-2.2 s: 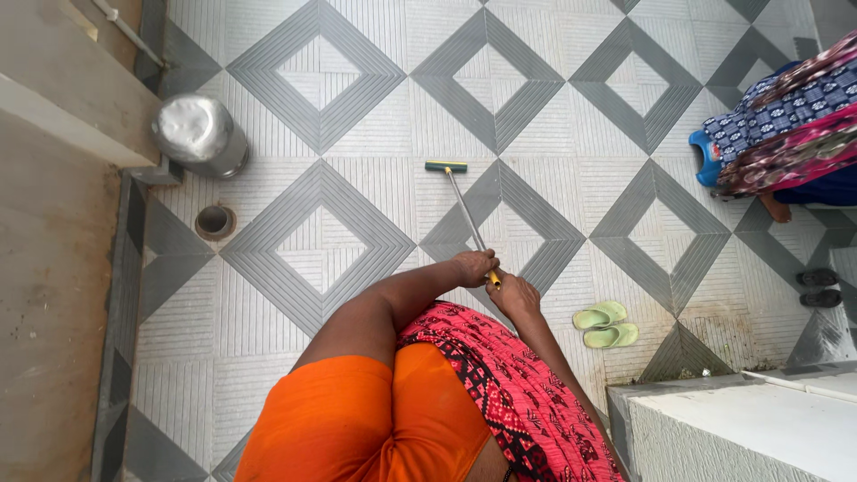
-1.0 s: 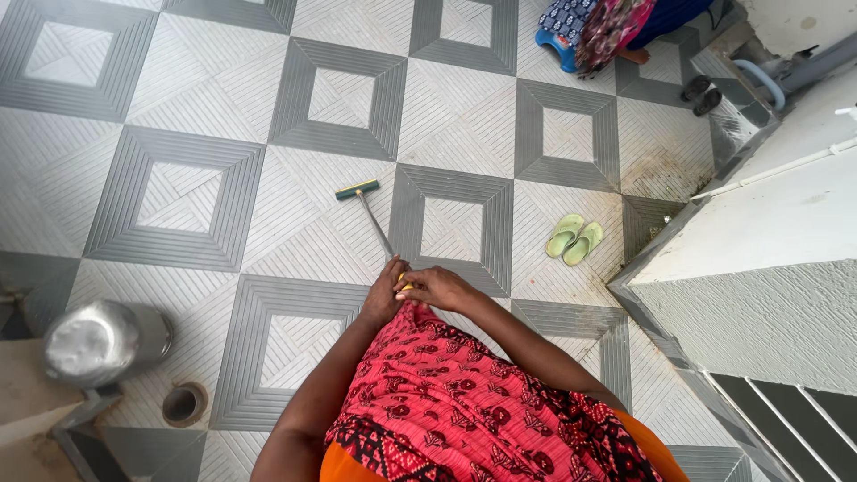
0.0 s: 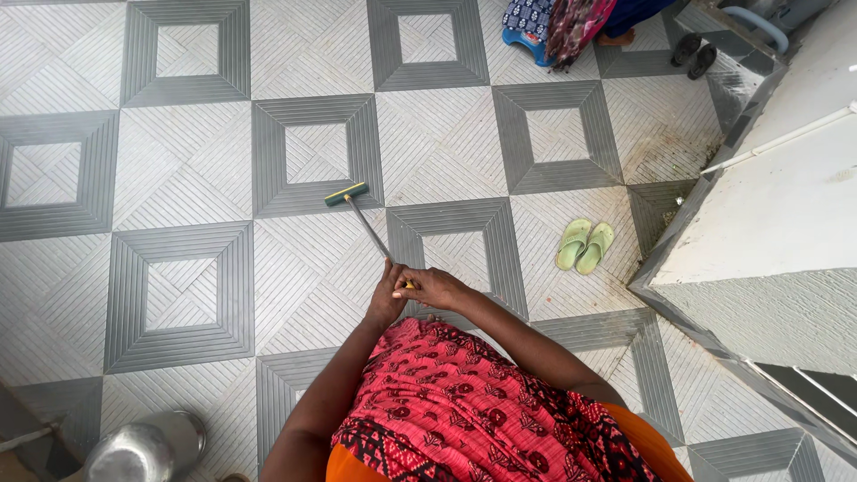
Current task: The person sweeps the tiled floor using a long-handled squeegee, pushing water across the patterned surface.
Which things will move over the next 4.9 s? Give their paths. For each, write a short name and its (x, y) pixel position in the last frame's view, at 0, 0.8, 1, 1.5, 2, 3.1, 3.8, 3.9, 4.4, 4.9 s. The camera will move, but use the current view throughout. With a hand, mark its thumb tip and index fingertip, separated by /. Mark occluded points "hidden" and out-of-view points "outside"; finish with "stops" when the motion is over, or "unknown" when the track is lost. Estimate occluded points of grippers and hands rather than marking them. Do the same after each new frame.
long-handled squeegee with green head and yellow grip: (372, 234) (438, 283) (441, 276) (451, 231) (447, 254) (410, 238) (413, 236) (413, 237) (413, 238) (410, 247)
left hand: (411, 288)/(410, 271) (465, 348)/(477, 322) (464, 347)/(476, 329) (448, 318)/(455, 293) (460, 315)/(475, 289) (437, 297)/(443, 279) (437, 298)/(444, 272) (434, 306)/(445, 275) (439, 302)/(445, 281) (443, 308)/(445, 290)
right hand: (395, 296)/(403, 290) (457, 349)/(473, 334) (454, 337)/(475, 328) (454, 290)/(467, 273) (462, 313)/(472, 302) (435, 305)/(439, 297) (435, 300)/(439, 279) (437, 304)/(444, 284) (435, 310)/(440, 288) (440, 315)/(442, 293)

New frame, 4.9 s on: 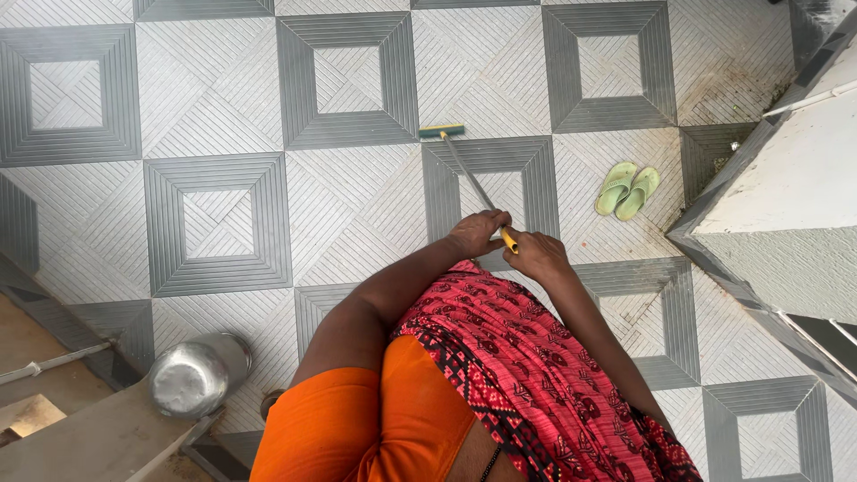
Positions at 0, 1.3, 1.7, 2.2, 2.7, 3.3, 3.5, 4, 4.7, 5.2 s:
long-handled squeegee with green head and yellow grip: (474, 182) (459, 169) (456, 183) (453, 183) (450, 187) (453, 179) (452, 189) (451, 171) (458, 171) (458, 175)
left hand: (504, 246)/(507, 228) (490, 240)/(501, 209) (490, 235)/(494, 220) (491, 225)/(495, 206) (493, 227)/(495, 205) (495, 228)/(498, 204) (506, 224)/(506, 203) (495, 219)/(496, 201) (490, 230)/(496, 208) (495, 232)/(499, 212)
right hand: (506, 253)/(507, 231) (496, 245)/(500, 226) (491, 246)/(497, 234) (495, 227)/(499, 215) (495, 230)/(496, 212) (500, 233)/(500, 208) (498, 221)/(504, 211) (481, 234)/(493, 213) (481, 229)/(493, 220) (472, 217)/(492, 215)

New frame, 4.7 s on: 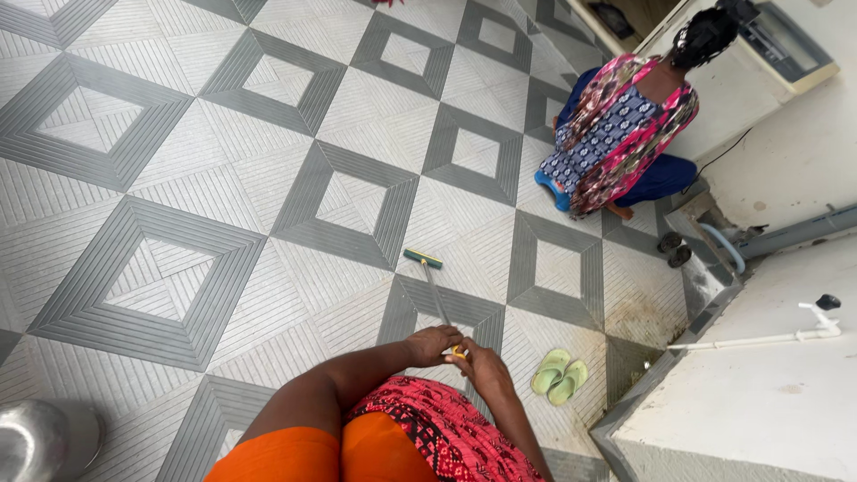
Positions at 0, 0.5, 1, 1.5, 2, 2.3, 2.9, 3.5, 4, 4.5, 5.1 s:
long-handled squeegee with green head and yellow grip: (438, 301) (436, 305) (404, 314) (400, 328) (434, 396) (437, 457) (418, 463) (373, 427) (343, 437) (318, 467) (315, 468)
left hand: (449, 364)/(459, 346) (453, 367)/(460, 350) (428, 371)/(431, 353) (421, 396)/(427, 381) (459, 472)/(469, 455) outside outside outside outside outside outside
right hand: (447, 357)/(458, 353) (440, 344)/(457, 349) (415, 349)/(428, 359) (407, 379)/(418, 394) (451, 454)/(457, 465) outside outside outside outside outside outside

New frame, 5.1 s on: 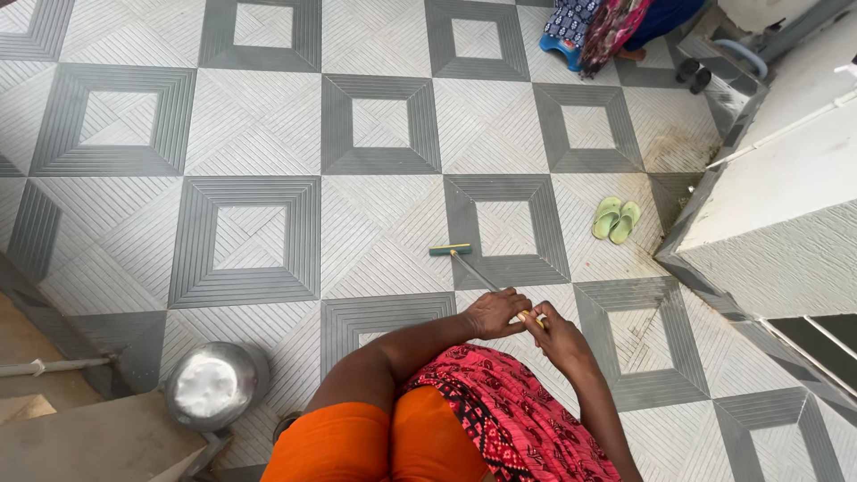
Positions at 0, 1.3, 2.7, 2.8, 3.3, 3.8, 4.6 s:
long-handled squeegee with green head and yellow grip: (485, 281) (492, 280) (532, 317) (541, 331) (542, 391) (517, 441) outside
left hand: (526, 328)/(526, 312) (521, 337)/(525, 319) (563, 391)/(566, 370) (575, 404)/(576, 383) (586, 469)/(585, 442) outside/(576, 470) outside
right hand: (525, 320)/(536, 326) (518, 328)/(524, 330) (568, 386)/(571, 389) (577, 401)/(583, 403) (584, 479)/(593, 470) outside outside

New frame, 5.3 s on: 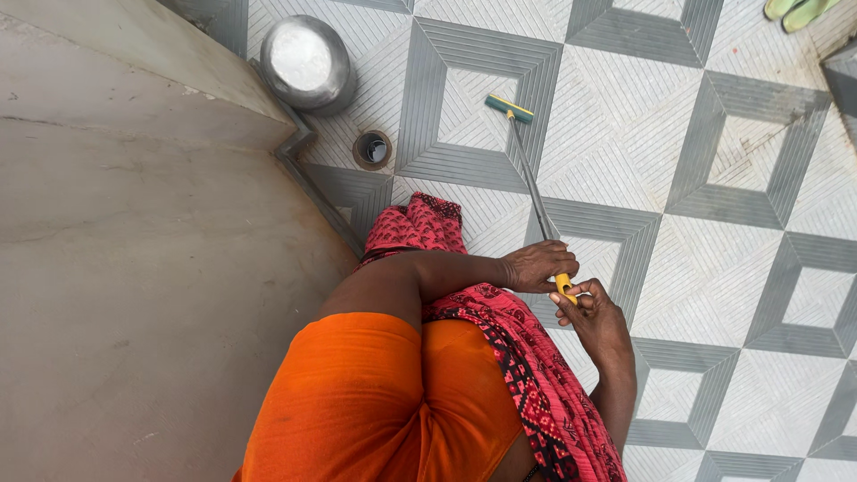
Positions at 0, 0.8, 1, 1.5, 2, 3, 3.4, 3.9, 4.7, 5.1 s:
long-handled squeegee with green head and yellow grip: (534, 194) (564, 303) (565, 290) (578, 169) (578, 143) (605, 315) (623, 288) (610, 327) (610, 300) (606, 290)
left hand: (562, 292)/(566, 276) (573, 385)/(577, 370) (568, 368)/(574, 355) (565, 257)/(581, 237) (563, 242)/(580, 218) (560, 368)/(580, 355) (557, 331)/(582, 322) (553, 371)/(576, 362) (565, 358)/(582, 348) (566, 357)/(583, 346)
right hand: (553, 297)/(566, 297) (580, 393)/(584, 393) (573, 375)/(577, 377) (570, 258)/(575, 263) (573, 240)/(573, 249) (572, 383)/(578, 379) (567, 333)/(575, 333) (573, 386)/(577, 386) (569, 359)/(579, 358) (571, 358)/(583, 358)

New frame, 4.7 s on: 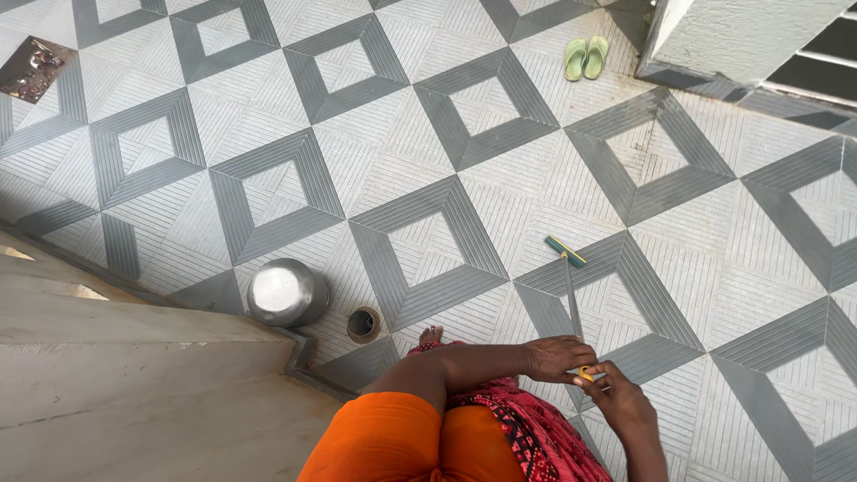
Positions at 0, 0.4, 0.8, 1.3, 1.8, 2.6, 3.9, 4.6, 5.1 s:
long-handled squeegee with green head and yellow grip: (573, 308) (562, 301) (556, 291) (547, 293) (541, 297) (527, 245) (491, 228) (502, 229) (497, 237)
left hand: (582, 386)/(592, 367) (580, 383)/(588, 364) (579, 373)/(585, 353) (583, 371)/(587, 349) (583, 374)/(588, 351) (556, 328)/(564, 311) (516, 283)/(526, 264) (524, 296)/(525, 270) (515, 300)/(510, 271)
right hand: (576, 382)/(591, 377) (574, 378)/(591, 373) (567, 366)/(583, 362) (574, 364)/(589, 359) (574, 369)/(589, 365) (549, 328)/(562, 322) (512, 269)/(530, 265) (528, 276)/(535, 264) (509, 286)/(520, 272)

